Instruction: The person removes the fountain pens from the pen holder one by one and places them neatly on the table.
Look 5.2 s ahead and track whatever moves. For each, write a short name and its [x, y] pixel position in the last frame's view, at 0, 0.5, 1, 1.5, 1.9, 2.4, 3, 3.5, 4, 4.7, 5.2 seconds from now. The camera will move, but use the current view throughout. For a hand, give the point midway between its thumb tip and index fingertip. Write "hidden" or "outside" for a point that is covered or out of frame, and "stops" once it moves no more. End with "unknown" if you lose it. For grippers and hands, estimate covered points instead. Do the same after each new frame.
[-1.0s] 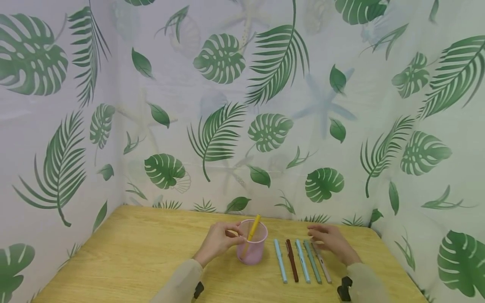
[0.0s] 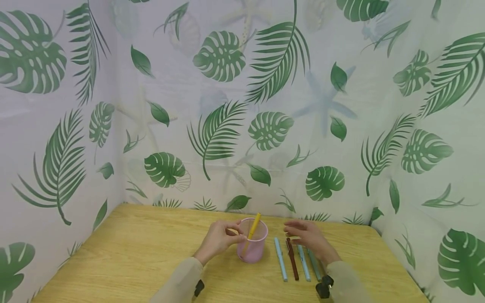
yellow fountain pen: [251, 232] [251, 232] [251, 232] [251, 232] [251, 232] [253, 232] [254, 231] [256, 225] [258, 220] [270, 216] [280, 215]
right hand: [290, 219] [282, 217] [276, 213] [270, 211] [266, 210] [264, 210] [263, 210] [270, 203] [276, 197] [286, 193] [293, 191]

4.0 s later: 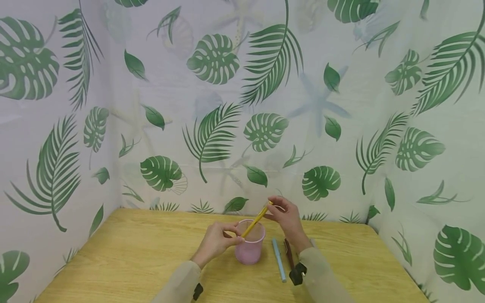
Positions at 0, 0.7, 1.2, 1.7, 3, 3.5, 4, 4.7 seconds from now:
yellow fountain pen: [255, 221] [267, 217] [277, 216] [282, 220] [299, 236] [305, 239] [312, 242] [325, 243]
right hand: [273, 198] [283, 193] [290, 191] [291, 194] [300, 205] [305, 208] [312, 210] [323, 211]

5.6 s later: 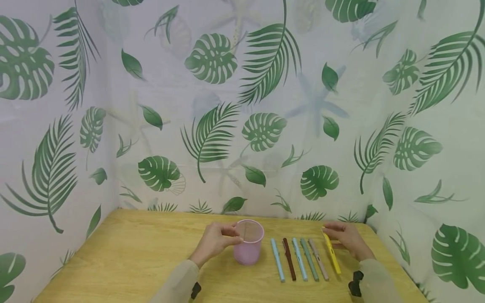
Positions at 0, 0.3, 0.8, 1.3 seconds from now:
right hand: [324, 221] [323, 225] [322, 230] [320, 232]

